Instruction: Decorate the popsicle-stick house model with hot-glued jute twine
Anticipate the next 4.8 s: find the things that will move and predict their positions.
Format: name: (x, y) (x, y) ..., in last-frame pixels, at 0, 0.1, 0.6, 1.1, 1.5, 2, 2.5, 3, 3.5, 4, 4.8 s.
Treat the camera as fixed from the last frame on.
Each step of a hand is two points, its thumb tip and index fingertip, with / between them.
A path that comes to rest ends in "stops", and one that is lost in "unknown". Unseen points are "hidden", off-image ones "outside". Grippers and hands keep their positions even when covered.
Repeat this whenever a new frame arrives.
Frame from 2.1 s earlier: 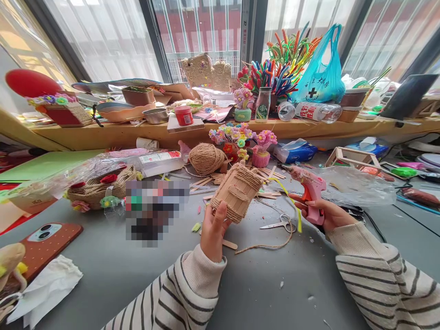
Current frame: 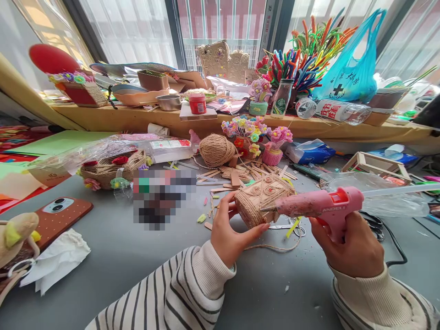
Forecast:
pink hot glue gun: (328, 206) (329, 206) (331, 205) (334, 204) (337, 204) (339, 204) (341, 203) (344, 202) (347, 201) (349, 200) (352, 199)
right hand: (314, 216)/(324, 221) (314, 217)/(324, 221) (316, 216)/(325, 216) (317, 215)/(326, 211) (318, 215)/(329, 210) (322, 214)/(335, 223) (323, 213)/(337, 222) (325, 211)/(337, 214) (327, 211)/(344, 224) (328, 209)/(348, 224) (332, 208)/(347, 202)

